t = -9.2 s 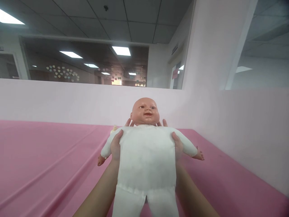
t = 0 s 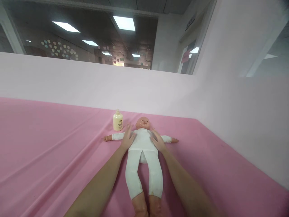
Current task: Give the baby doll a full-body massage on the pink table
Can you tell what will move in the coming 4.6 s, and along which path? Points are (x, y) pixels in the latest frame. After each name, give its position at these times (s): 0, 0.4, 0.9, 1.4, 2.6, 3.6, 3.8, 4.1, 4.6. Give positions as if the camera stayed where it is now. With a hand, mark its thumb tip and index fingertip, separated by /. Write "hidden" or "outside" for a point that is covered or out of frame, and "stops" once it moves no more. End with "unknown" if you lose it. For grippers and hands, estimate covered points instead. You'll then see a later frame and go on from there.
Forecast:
left hand: (135, 133)/(134, 125) (139, 137)/(140, 131) (137, 137)/(140, 127) (137, 137)/(141, 128) (137, 137)/(142, 129) (137, 136)/(141, 128) (130, 126)/(130, 116) (122, 113)/(122, 106) (147, 115)/(149, 110)
right hand: (151, 136)/(150, 129) (149, 138)/(147, 132) (148, 137)/(148, 128) (147, 136)/(145, 129) (144, 137)/(144, 128) (146, 139)/(144, 134) (146, 138)/(144, 136) (146, 138)/(144, 136) (151, 113)/(150, 108)

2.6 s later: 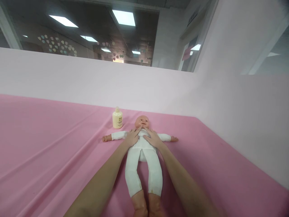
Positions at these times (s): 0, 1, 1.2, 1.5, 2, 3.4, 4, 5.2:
left hand: (137, 135)/(141, 127) (137, 134)/(140, 126) (130, 124)/(130, 114) (122, 110)/(121, 104) (147, 113)/(149, 108) (140, 120)/(142, 116) (139, 120)/(138, 115) (141, 120)/(142, 119)
right hand: (144, 135)/(144, 126) (146, 137)/(143, 132) (146, 136)/(144, 134) (146, 136)/(144, 134) (151, 111)/(150, 106) (143, 119)/(142, 115) (143, 120)/(147, 116) (143, 120)/(142, 118)

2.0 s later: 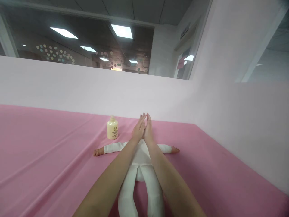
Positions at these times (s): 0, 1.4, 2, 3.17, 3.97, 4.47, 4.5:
left hand: (145, 123)/(147, 116) (137, 129)/(140, 125) (137, 129)/(135, 123) (138, 129)/(139, 128) (137, 129)/(134, 124) (137, 129)/(138, 124) (137, 129)/(139, 125)
right hand: (149, 120)/(148, 114) (141, 129)/(140, 124) (141, 129)/(145, 124) (141, 129)/(139, 128) unknown

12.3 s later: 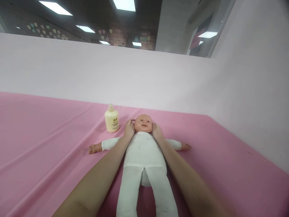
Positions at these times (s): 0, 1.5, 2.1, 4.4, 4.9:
left hand: (133, 122)/(135, 120) (145, 125)/(140, 115) (141, 121)/(139, 115) (144, 131)/(138, 116) (140, 130)/(138, 116)
right hand: (152, 123)/(149, 127) (147, 123)/(150, 116) (152, 119)/(149, 116) unknown

